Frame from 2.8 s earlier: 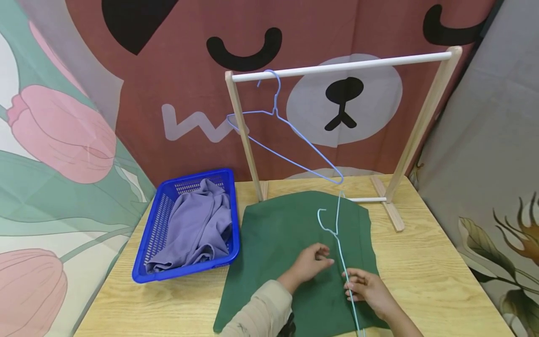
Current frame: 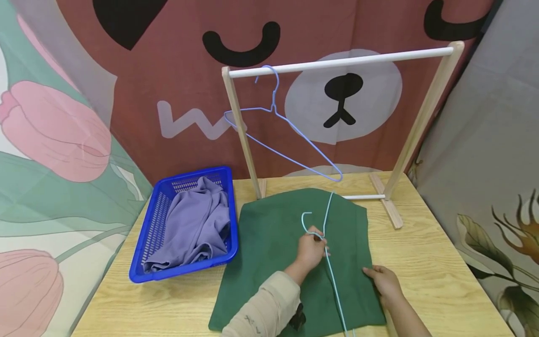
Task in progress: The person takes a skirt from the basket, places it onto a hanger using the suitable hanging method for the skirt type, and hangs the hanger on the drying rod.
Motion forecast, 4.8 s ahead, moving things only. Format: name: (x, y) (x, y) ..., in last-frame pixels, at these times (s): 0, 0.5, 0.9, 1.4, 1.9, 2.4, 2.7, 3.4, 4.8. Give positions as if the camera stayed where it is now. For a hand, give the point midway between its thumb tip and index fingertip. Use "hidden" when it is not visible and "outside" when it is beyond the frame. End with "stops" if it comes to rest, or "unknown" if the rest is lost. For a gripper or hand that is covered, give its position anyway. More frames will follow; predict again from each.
green skirt: (291, 256) (291, 256) (289, 256) (325, 261) (322, 261) (318, 260) (314, 260) (314, 259) (303, 259)
light teal wire hanger: (327, 252) (325, 251) (322, 249) (316, 248) (311, 247) (305, 246) (302, 246) (305, 243) (308, 239)
left hand: (327, 240) (326, 238) (323, 237) (317, 236) (312, 234) (306, 233) (303, 233) (307, 229) (309, 223)
right hand: (369, 270) (370, 267) (370, 265) (369, 262) (371, 262) (373, 264) (374, 267) (376, 273) (330, 280)

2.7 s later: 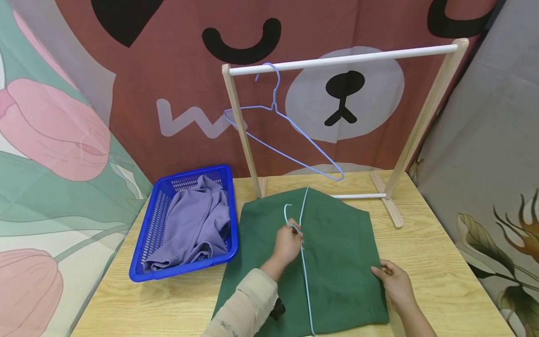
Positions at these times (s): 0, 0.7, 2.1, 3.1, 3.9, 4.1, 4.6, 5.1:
green skirt: (315, 260) (314, 259) (304, 259) (303, 261) (306, 260) (307, 259) (313, 255) (324, 253)
light teal wire hanger: (302, 245) (305, 243) (309, 239) (314, 233) (323, 230) (327, 227) (343, 227) (355, 217)
left hand: (303, 232) (308, 229) (310, 222) (317, 218) (318, 215) (309, 216) (283, 216) (267, 219)
right hand: (374, 266) (377, 273) (331, 279) (320, 285) (332, 283) (336, 283) (351, 278) (363, 270)

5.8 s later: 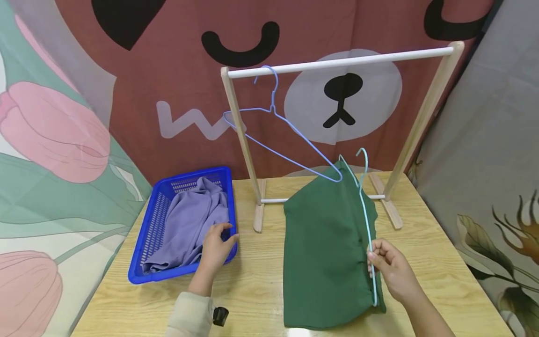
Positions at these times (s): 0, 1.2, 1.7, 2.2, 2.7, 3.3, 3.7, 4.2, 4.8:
green skirt: (332, 245) (344, 229) (353, 218) (357, 212) (364, 200) (371, 187) (374, 180) (376, 173) (378, 171)
light teal wire hanger: (362, 200) (375, 176) (384, 165) (387, 159) (397, 151) (405, 133) (408, 125) (412, 115) (414, 112)
left hand: (238, 231) (214, 236) (217, 235) (217, 231) (212, 231) (209, 228) (202, 233) (195, 230) (196, 219)
right hand: (371, 254) (381, 227) (384, 216) (385, 208) (389, 198) (392, 177) (395, 166) (397, 156) (400, 149)

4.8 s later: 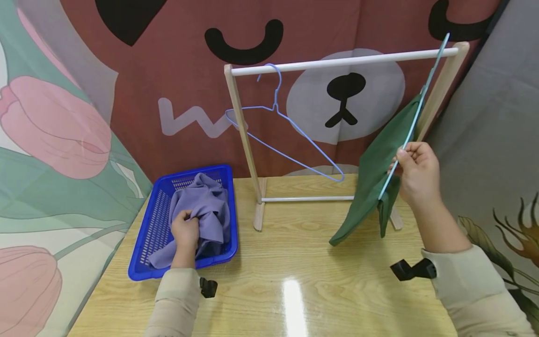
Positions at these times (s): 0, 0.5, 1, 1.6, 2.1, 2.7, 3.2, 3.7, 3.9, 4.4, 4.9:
light teal wire hanger: (417, 112) (417, 108) (416, 112) (410, 114) (410, 115) (404, 117) stops
purple skirt: (201, 213) (207, 211) (212, 211) (217, 212) (223, 211) (228, 210) (235, 212) (240, 214) (245, 217) (257, 222) (260, 229)
left hand: (196, 217) (197, 206) (198, 199) (199, 194) (204, 191) (207, 189) (212, 187) (218, 186) (222, 185) (235, 188) (251, 199)
right hand: (404, 149) (405, 139) (402, 144) (396, 148) (398, 148) (390, 161) (381, 185) (373, 200) (371, 202) (362, 202) (349, 210)

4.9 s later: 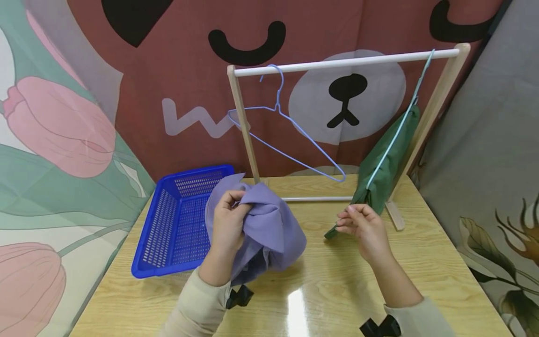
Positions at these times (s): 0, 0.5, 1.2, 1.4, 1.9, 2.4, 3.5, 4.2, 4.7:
purple skirt: (262, 227) (261, 230) (249, 227) (248, 228) (250, 230) (252, 232) (262, 241) (263, 243) (264, 245)
left hand: (253, 197) (271, 215) (281, 227) (283, 231) (286, 238) (282, 244) (237, 239) (229, 242) (230, 235)
right hand: (351, 210) (330, 222) (298, 245) (298, 247) (301, 248) (308, 246) (326, 252) (322, 263) (326, 265)

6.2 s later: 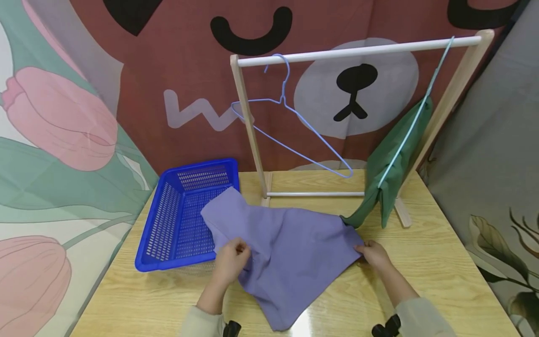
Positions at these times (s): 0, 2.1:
purple skirt: (285, 252) (305, 267)
left hand: (248, 250) (258, 233)
right hand: (362, 245) (369, 230)

